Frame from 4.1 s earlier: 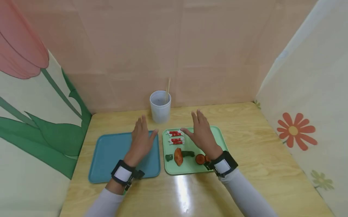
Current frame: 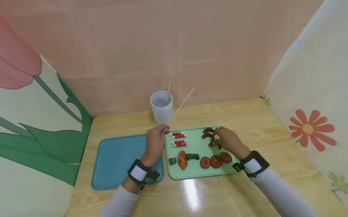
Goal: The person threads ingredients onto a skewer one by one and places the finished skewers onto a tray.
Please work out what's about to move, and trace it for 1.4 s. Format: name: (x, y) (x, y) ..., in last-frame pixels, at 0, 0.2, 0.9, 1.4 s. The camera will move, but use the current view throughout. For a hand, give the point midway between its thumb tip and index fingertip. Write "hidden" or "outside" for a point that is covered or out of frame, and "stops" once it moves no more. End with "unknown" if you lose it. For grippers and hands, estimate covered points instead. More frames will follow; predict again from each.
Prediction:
wooden skewer: (181, 107) (181, 107) (182, 108) (188, 114)
curved dark red sausage piece: (214, 143) (215, 143) (219, 129) (209, 101)
left hand: (178, 128) (178, 128) (179, 130) (182, 134)
right hand: (223, 139) (225, 143) (229, 131) (218, 101)

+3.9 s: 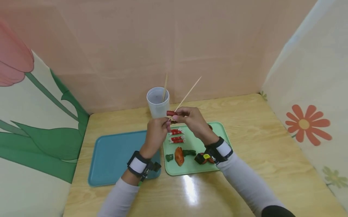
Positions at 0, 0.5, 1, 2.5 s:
wooden skewer: (184, 99) (178, 101) (176, 105) (180, 112)
curved dark red sausage piece: (172, 115) (168, 119) (166, 122) (170, 126)
curved dark red sausage piece: hidden (205, 131) (203, 131) (197, 92)
left hand: (179, 124) (175, 127) (172, 129) (176, 132)
right hand: (182, 117) (208, 119) (212, 131) (207, 91)

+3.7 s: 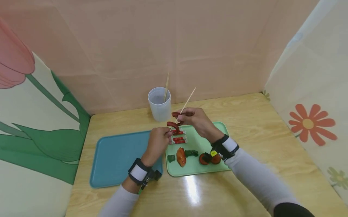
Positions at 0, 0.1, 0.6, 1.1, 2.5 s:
wooden skewer: hidden (182, 109) (177, 108) (174, 109) (182, 117)
curved dark red sausage piece: hidden (173, 124) (167, 124) (165, 126) (171, 132)
curved dark red sausage piece: hidden (176, 114) (173, 115) (170, 116) (177, 122)
curved dark red sausage piece: hidden hidden (205, 127) (207, 127) (199, 98)

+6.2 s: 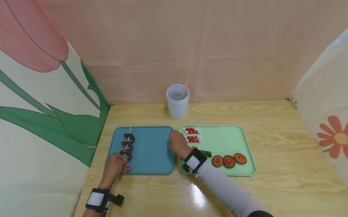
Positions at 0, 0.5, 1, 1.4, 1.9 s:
left hand: (134, 160) (131, 163) (130, 162) (134, 141) (168, 112)
right hand: (182, 142) (182, 142) (181, 142) (184, 131) (199, 93)

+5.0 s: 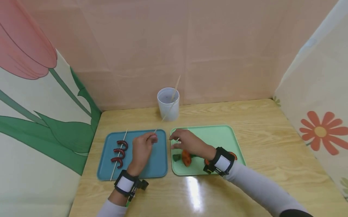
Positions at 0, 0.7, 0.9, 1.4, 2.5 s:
wooden skewer: hidden (165, 116) (165, 115) (164, 118) (167, 124)
small green pepper piece: (177, 157) (175, 158) (174, 157) (177, 121) (180, 102)

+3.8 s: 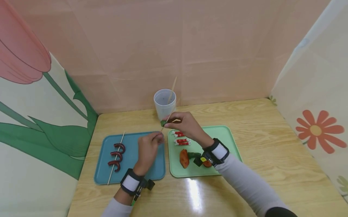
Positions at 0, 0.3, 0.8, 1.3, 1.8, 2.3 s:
small green pepper piece: hidden (161, 128) (156, 131) (155, 132) (155, 133) (161, 136)
orange chicken wing: (184, 158) (184, 158) (184, 158) (182, 158) (176, 143) (189, 98)

